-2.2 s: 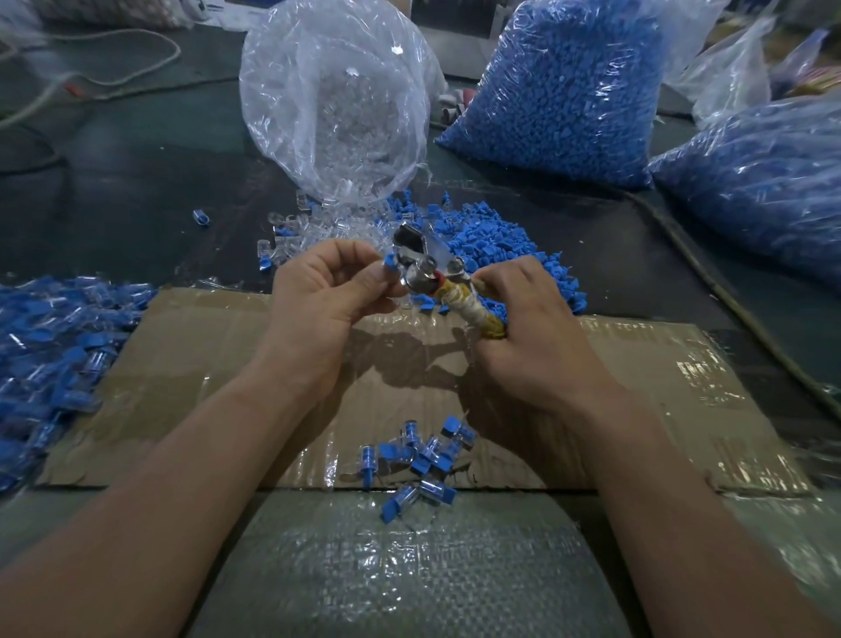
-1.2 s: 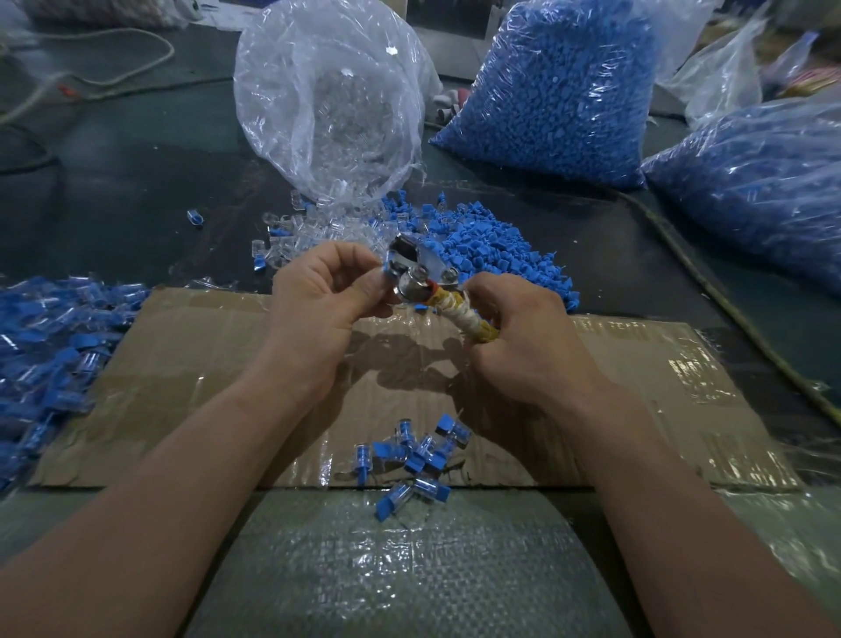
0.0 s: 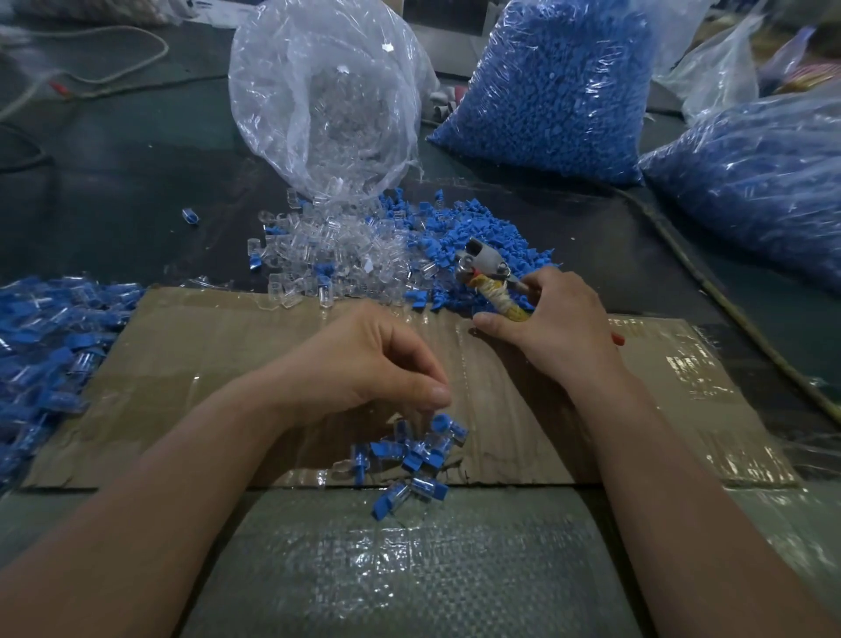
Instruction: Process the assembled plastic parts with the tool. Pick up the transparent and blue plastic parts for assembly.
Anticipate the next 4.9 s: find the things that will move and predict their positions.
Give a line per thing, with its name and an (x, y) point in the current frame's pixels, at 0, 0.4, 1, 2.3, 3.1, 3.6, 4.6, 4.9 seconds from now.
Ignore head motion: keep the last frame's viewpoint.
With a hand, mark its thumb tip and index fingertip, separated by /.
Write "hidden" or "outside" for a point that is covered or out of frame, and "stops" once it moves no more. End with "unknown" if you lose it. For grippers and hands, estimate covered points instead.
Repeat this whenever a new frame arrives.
metal pliers with yellow-taped and red handles: (503, 293) (502, 296) (506, 287) (538, 300) stops
left hand: (446, 403)/(448, 406) (383, 290)/(393, 268) (404, 312)/(418, 280) (399, 305)/(410, 287) (410, 321)/(412, 293) (422, 331)/(430, 288) (427, 318)/(427, 305) (417, 314)/(415, 302)
right hand: (465, 313)/(516, 282) (464, 314)/(519, 286) (469, 279)/(494, 244) (428, 289)/(418, 292) (426, 288)/(423, 288) (419, 292)/(414, 288) (410, 313)/(422, 288) (407, 317)/(409, 283)

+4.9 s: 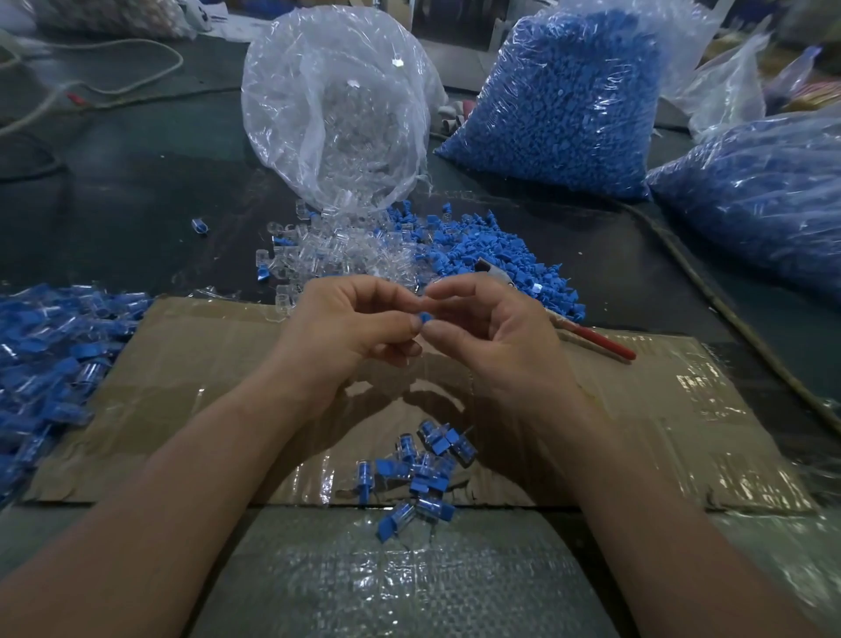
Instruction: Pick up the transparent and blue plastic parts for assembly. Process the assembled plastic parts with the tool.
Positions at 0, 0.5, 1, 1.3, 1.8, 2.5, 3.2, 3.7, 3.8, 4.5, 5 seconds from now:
metal pliers with yellow-taped and red handles: (548, 318) (548, 318) (548, 318) (548, 318) (548, 318) (518, 316) (535, 278) (461, 306) (457, 309) (454, 317) (454, 318)
blue and clear plastic connector: (424, 318) (426, 321) (435, 317) (434, 321) (429, 327) (421, 312) (404, 297) (390, 273) stops
left hand: (425, 329)/(423, 317) (423, 337)/(422, 321) (422, 336)/(432, 321) (427, 339)/(431, 326) (425, 340)/(424, 328) (420, 330)/(416, 316) (400, 311)/(399, 300) (389, 283)/(387, 273) (392, 285)/(389, 275) stops
right hand: (415, 332)/(417, 299) (418, 337)/(415, 299) (429, 329)/(430, 282) (427, 330)/(423, 291) (420, 339)/(419, 295) (484, 346)/(533, 296) (542, 316)/(533, 284) (463, 335)/(462, 294) (456, 338)/(458, 296) (450, 348)/(455, 319) (453, 350)/(456, 327)

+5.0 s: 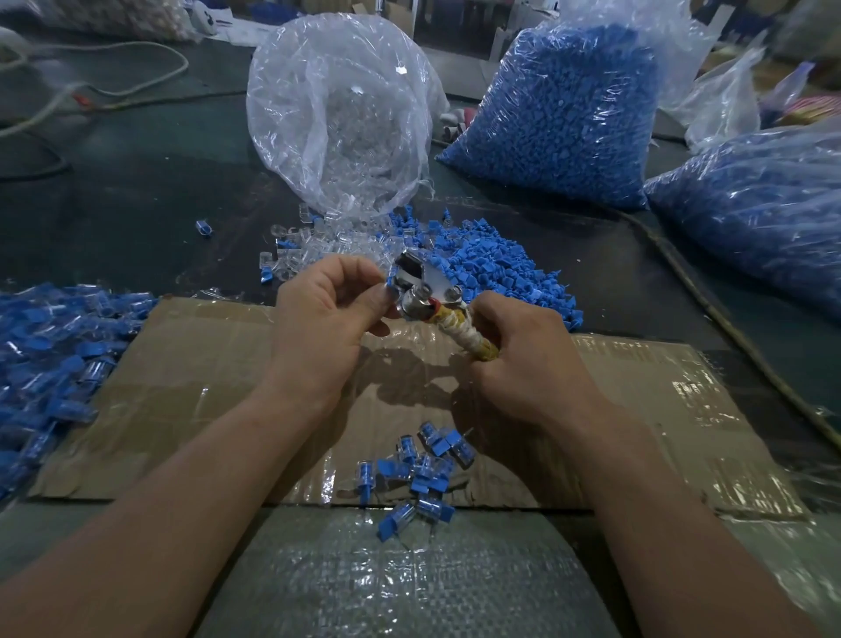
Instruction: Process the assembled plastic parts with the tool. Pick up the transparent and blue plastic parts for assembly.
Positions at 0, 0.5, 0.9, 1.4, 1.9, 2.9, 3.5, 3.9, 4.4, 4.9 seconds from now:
metal pliers with yellow-taped and red handles: (456, 322) (494, 293) (506, 308) (508, 314) (513, 314) (557, 335) stops
blue and clear plastic connector: (392, 283) (428, 318) (463, 429) (467, 439) stops
left hand: (392, 291)/(396, 284) (416, 318)/(423, 311) (466, 420)/(475, 405) (396, 305)/(407, 287) (399, 326)/(392, 300) (409, 338)/(417, 302) (413, 334)/(417, 288) (412, 341)/(407, 324) (412, 333)/(416, 335) (414, 321)/(420, 309)
right hand: (454, 354)/(458, 331) (471, 317)/(499, 294) (473, 329)/(518, 298) (470, 334)/(520, 306) (467, 325)/(522, 300) (449, 323)/(436, 306) (464, 328)/(448, 295) (445, 334)/(446, 299) (459, 321)/(458, 308) (443, 303)/(439, 301)

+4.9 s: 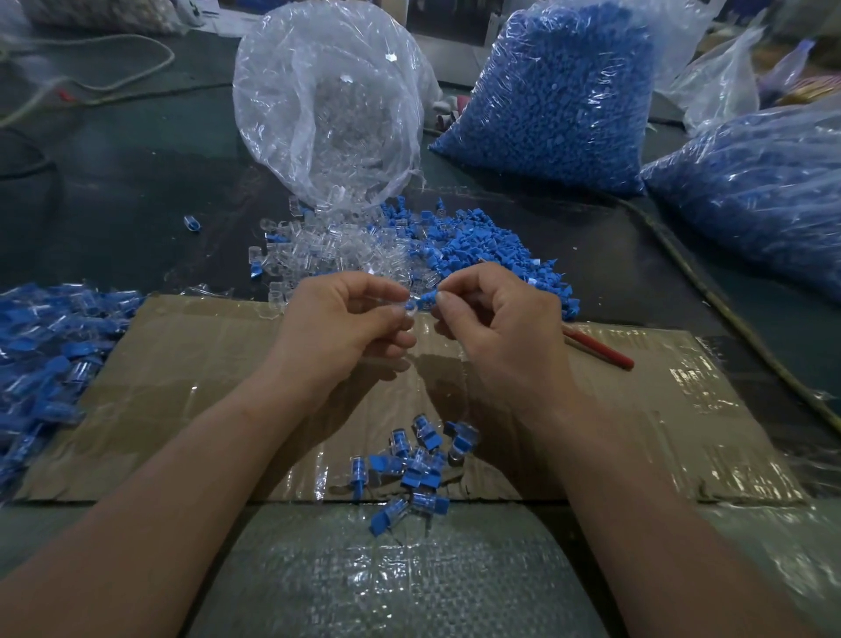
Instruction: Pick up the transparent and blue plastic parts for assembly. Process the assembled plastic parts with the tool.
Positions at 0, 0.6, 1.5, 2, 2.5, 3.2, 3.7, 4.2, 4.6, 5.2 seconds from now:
metal pliers with yellow-taped and red handles: (559, 328) (559, 328) (559, 328) (559, 328) (559, 328) (559, 328) (559, 328) (515, 319) (493, 296) (461, 307)
blue and clear plastic connector: (420, 300) (419, 309) (425, 315) (427, 319) (421, 310) (418, 310) (417, 309) (415, 305) (400, 289) (392, 271)
left hand: (406, 313)/(413, 300) (423, 323)/(423, 306) (403, 313)/(421, 315) (424, 327)/(423, 315) (419, 326)/(417, 320) (416, 321)/(412, 313) (414, 318)/(410, 310) (408, 314)/(407, 309) (392, 300)/(390, 292) (385, 280)/(386, 272)
right hand: (435, 294)/(432, 292) (411, 311)/(426, 322) (418, 328)/(424, 275) (417, 333)/(424, 279) (415, 332)/(419, 279) (540, 240)/(519, 270) (487, 317)/(536, 271) (486, 343)/(526, 316) (504, 331)/(501, 287) (462, 330)/(462, 291)

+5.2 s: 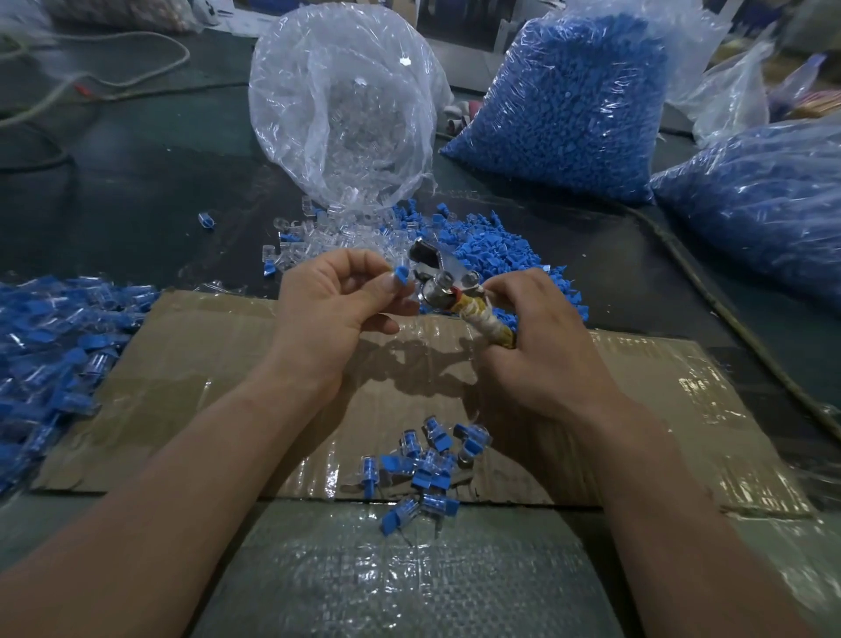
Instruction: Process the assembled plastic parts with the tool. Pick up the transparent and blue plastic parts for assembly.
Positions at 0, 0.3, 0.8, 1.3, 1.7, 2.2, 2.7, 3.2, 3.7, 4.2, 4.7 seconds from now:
metal pliers with yellow-taped and red handles: (478, 312) (472, 313) (473, 317) (476, 320) (474, 320) (472, 321) (477, 310) (514, 308) (515, 312) (547, 327) (547, 327)
blue and clear plastic connector: (402, 274) (403, 275) (403, 278) (409, 281) (407, 281) (406, 276) (407, 281) (467, 420) (443, 440) stops
left hand: (398, 283)/(399, 274) (401, 285)/(400, 276) (398, 285)/(401, 278) (405, 291)/(406, 284) (403, 289)/(407, 286) (400, 290)/(404, 287) (399, 288)/(399, 281) (468, 415)/(476, 402) (357, 288)/(355, 263) (346, 301)/(355, 295) (376, 302)/(376, 269)
right hand: (471, 334)/(473, 295) (464, 339)/(465, 298) (465, 343)/(466, 302) (467, 342)/(466, 315) (468, 343)/(467, 328) (470, 342)/(466, 330) (464, 329)/(471, 303) (478, 322)/(521, 291) (474, 320)/(527, 293) (443, 301)/(437, 262) (433, 321)/(407, 291)

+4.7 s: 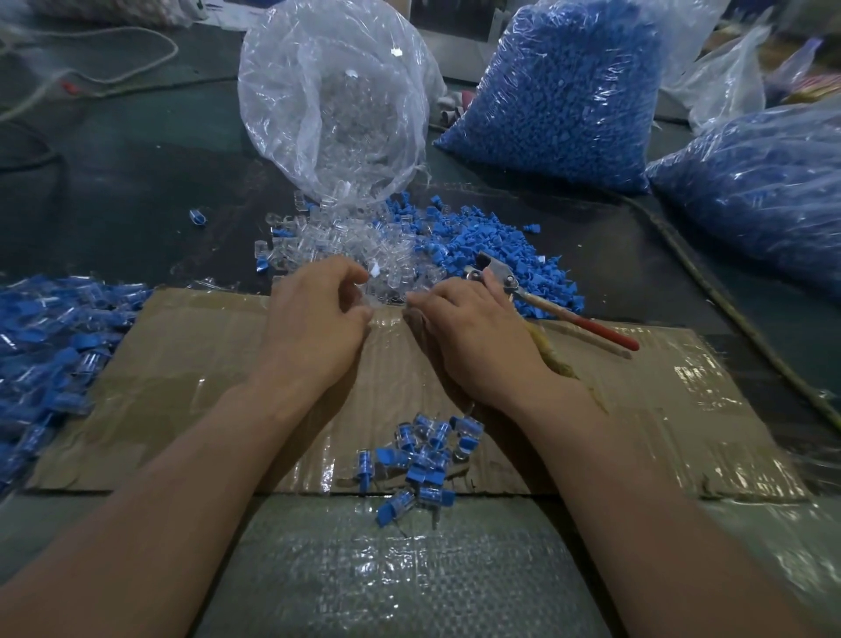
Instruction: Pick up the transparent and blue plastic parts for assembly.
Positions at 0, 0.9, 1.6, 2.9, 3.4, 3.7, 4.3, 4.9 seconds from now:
small clear plastic housing: (364, 297) (378, 303) (378, 305) (380, 308) (378, 308) (379, 310) (378, 309) (395, 308)
small blue plastic insert: hidden hidden hidden hidden hidden hidden (443, 312) (427, 300)
left hand: (369, 295)/(369, 262) (384, 306)/(388, 269) (388, 306)/(393, 286) (391, 307)/(395, 293) (389, 309)/(396, 293) (388, 309)/(395, 294) (390, 309)/(395, 293) (403, 315)/(411, 296)
right hand: (428, 313)/(401, 284) (419, 301)/(412, 299) (471, 263)/(474, 262) (453, 311)/(466, 302) (424, 329)/(467, 261) (420, 329)/(444, 304) (435, 314)/(434, 297) (424, 307)/(425, 286)

